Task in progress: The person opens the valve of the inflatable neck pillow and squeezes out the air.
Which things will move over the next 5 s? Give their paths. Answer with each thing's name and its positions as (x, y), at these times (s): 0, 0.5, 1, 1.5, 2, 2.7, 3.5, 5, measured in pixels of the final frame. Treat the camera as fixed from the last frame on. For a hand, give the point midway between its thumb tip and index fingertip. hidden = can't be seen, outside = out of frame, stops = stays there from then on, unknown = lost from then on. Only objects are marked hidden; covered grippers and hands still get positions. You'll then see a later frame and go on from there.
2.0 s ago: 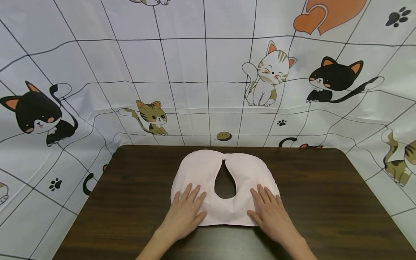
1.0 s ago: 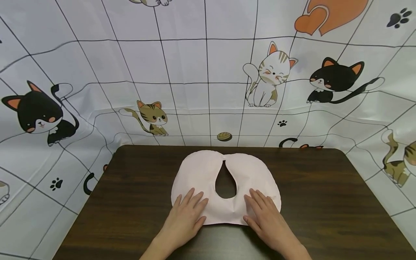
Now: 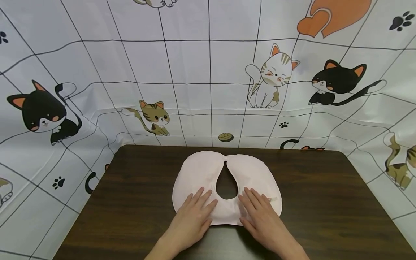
left hand: (212, 209) (222, 220) (223, 220) (218, 189) (215, 163) (216, 164) (216, 167) (209, 175)
right hand: (237, 207) (228, 216) (229, 217) (237, 183) (240, 162) (235, 165) (236, 167) (238, 176)

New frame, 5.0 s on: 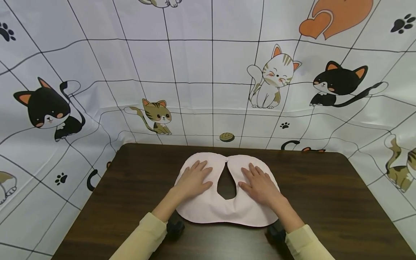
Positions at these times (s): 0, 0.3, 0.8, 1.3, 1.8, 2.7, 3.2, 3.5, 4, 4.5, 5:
left hand: (210, 175) (208, 177) (208, 180) (207, 182) (206, 184) unknown
right hand: (239, 176) (241, 177) (240, 181) (239, 182) (240, 183) (240, 188) (242, 189) (242, 192) (241, 194) (241, 197) (241, 201)

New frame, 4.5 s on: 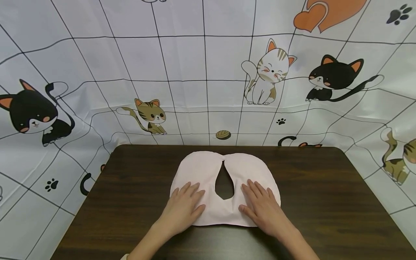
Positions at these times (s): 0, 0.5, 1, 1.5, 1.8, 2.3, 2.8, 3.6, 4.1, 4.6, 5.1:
left hand: (202, 198) (202, 202) (200, 202) (209, 207) (210, 214) (209, 215) (215, 221) (215, 204) (211, 168) (214, 163) (213, 165)
right hand: (239, 196) (239, 200) (239, 199) (234, 205) (232, 211) (231, 212) (226, 216) (228, 203) (233, 163) (230, 166) (230, 167)

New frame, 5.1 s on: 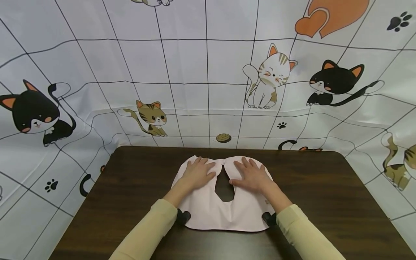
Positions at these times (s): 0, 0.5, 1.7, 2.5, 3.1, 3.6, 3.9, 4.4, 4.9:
left hand: (213, 167) (213, 168) (209, 175) (205, 174) (207, 183) (205, 185) (203, 184) (205, 194) (205, 197)
right hand: (230, 170) (230, 172) (234, 177) (239, 177) (240, 184) (240, 185) (241, 186) (241, 190) (241, 192)

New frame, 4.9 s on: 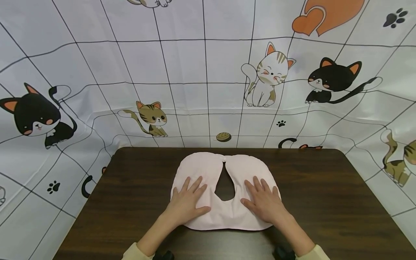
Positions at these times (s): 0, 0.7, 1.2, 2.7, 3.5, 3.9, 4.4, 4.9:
left hand: (206, 196) (206, 204) (205, 206) (205, 215) (217, 221) (222, 228) (222, 231) (218, 221)
right hand: (242, 190) (241, 197) (242, 200) (241, 213) (230, 219) (227, 226) (225, 229) (227, 222)

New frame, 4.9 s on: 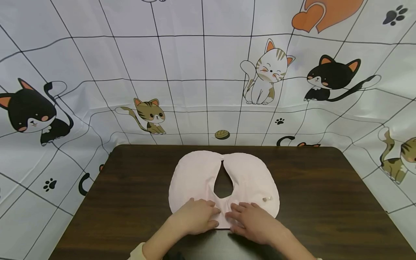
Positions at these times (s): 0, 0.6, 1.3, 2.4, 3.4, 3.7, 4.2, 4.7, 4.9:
left hand: (216, 218) (214, 159) (213, 161) (209, 158) (210, 171) (210, 172) (206, 165) (206, 173) (206, 173)
right hand: (226, 220) (231, 165) (227, 163) (232, 162) (231, 175) (232, 175) (233, 169) (233, 179) (233, 182)

